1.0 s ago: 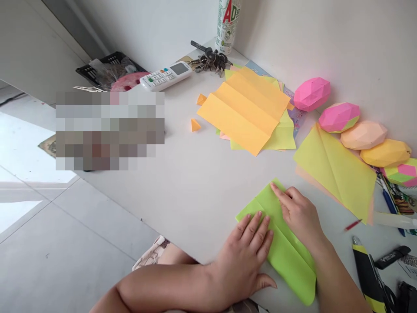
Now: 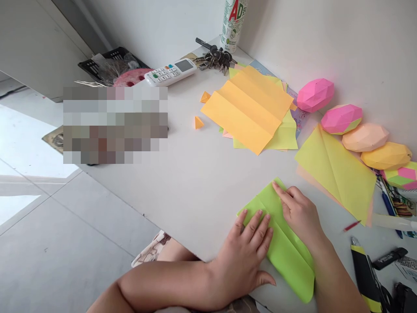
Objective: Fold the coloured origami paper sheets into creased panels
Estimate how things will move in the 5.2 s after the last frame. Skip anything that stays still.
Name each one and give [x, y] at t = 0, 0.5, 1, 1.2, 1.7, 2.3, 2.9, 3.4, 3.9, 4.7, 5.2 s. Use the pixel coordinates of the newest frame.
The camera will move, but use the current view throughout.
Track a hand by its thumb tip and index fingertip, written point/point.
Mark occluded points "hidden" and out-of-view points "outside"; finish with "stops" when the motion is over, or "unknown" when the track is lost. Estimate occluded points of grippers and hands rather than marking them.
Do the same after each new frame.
lime green folded origami sheet: [279, 237] [277, 237] [278, 238] [278, 237] [279, 238] [279, 238] [278, 238] [288, 239] [285, 240] [283, 237] [282, 238]
left hand: [279, 283]/[272, 230] [280, 282]/[271, 230] [280, 282]/[271, 232] [280, 283]/[271, 232] [280, 281]/[271, 230] [275, 280]/[267, 228] [270, 254]/[264, 227] [246, 223]/[247, 227] [253, 217]/[257, 204] [252, 216]/[261, 203] [235, 215]/[247, 210]
right hand: [286, 198]/[273, 183] [288, 199]/[272, 183] [288, 199]/[272, 183] [288, 199]/[272, 183] [289, 200]/[272, 183] [287, 199]/[272, 183] [289, 199]/[272, 184] [291, 200]/[272, 185] [286, 201]/[270, 185] [271, 209]/[267, 190] [268, 208]/[267, 190]

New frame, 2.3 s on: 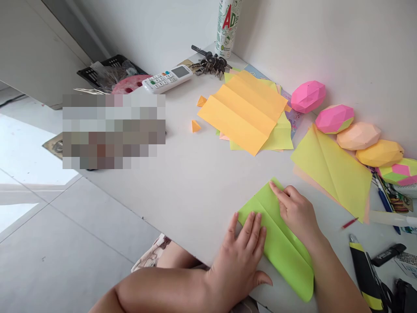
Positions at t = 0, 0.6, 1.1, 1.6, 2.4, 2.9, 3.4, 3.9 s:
lime green folded origami sheet: [278, 237] [277, 237] [286, 238] [284, 239] stops
left hand: [275, 279]/[265, 228] [269, 253]/[262, 227] [245, 223]/[245, 227] [251, 217]/[255, 204] [251, 216]/[260, 203] [233, 216]/[245, 210] [226, 225]/[231, 225] [232, 234]/[239, 232]
right hand: [285, 198]/[270, 182] [287, 199]/[270, 183] [289, 199]/[270, 184] [284, 201]/[268, 185] [269, 208]/[265, 190] stops

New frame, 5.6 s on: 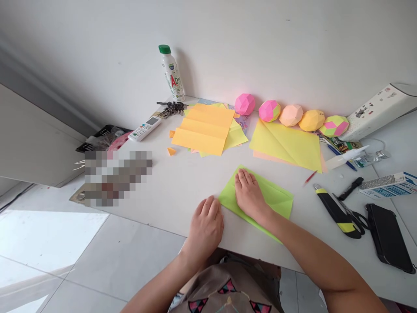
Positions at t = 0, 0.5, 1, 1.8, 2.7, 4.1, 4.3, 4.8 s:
lime green folded origami sheet: [255, 203] [255, 201] [259, 201] [242, 209] stops
right hand: [239, 187]/[236, 176] [240, 187]/[236, 175] [238, 189]/[234, 176] [307, 208]/[299, 202] [279, 206]/[271, 201] [277, 205]/[268, 199] [277, 206]/[268, 199] [280, 208]/[275, 203]

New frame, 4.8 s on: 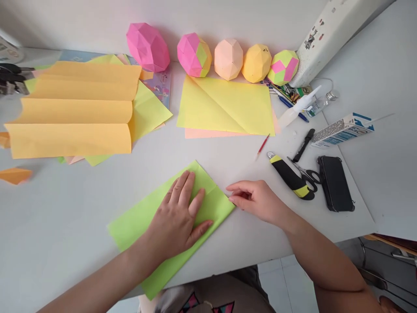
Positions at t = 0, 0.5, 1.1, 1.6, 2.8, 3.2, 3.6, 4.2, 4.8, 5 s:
left hand: [210, 218]/[204, 193] [216, 230]/[210, 193] [216, 230]/[218, 191] [217, 231]/[218, 190] [215, 229]/[217, 192] [215, 231]/[227, 204] [213, 227]/[233, 214] [214, 229]/[232, 213] [218, 238]/[213, 183] [218, 239]/[212, 181]
right hand: [231, 198]/[225, 192] [231, 207]/[227, 202] [232, 202]/[226, 206] [233, 200]/[224, 204] [232, 207]/[239, 212] [232, 207]/[239, 212] [237, 205]/[243, 211] [237, 204]/[245, 211] [235, 205]/[238, 208] [229, 204]/[217, 197]

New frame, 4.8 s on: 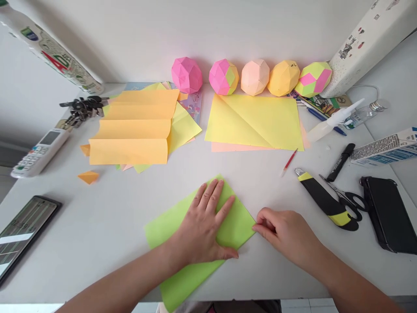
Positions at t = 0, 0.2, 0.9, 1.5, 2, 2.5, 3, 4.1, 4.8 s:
right hand: [257, 224]/[261, 228] [252, 223]/[239, 214] [248, 224]/[234, 213] [247, 224]/[234, 213] [256, 219]/[236, 211] [256, 220]/[237, 213] [256, 219]/[237, 212] [245, 229]/[244, 198] [268, 224]/[265, 202]

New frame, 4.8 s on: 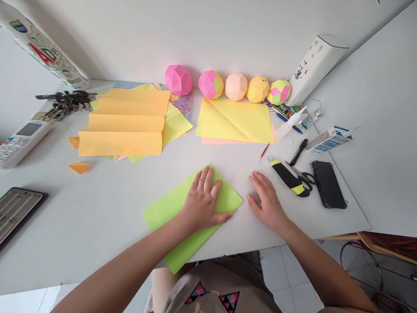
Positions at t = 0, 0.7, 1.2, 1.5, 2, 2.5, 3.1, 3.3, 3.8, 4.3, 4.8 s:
lime green folded origami sheet: [192, 217] [191, 217] [192, 216] [194, 217] [201, 203] [202, 202] [198, 201] [198, 202] [202, 202] stops
left hand: [231, 213]/[221, 182] [231, 213]/[220, 182] [231, 213]/[220, 181] [232, 213]/[222, 180] [173, 224]/[179, 210] [177, 223]/[182, 208] [173, 242]/[175, 206] [175, 238]/[175, 207] [208, 204]/[201, 188] [221, 222]/[203, 189] [171, 239]/[154, 208]
right hand: [249, 195]/[246, 180] [243, 203]/[245, 195] [245, 201]/[247, 192] [232, 189]/[228, 182] [229, 204]/[226, 186] [216, 206]/[201, 191] [214, 207]/[199, 191] [214, 207]/[198, 191] [214, 208]/[202, 191] stops

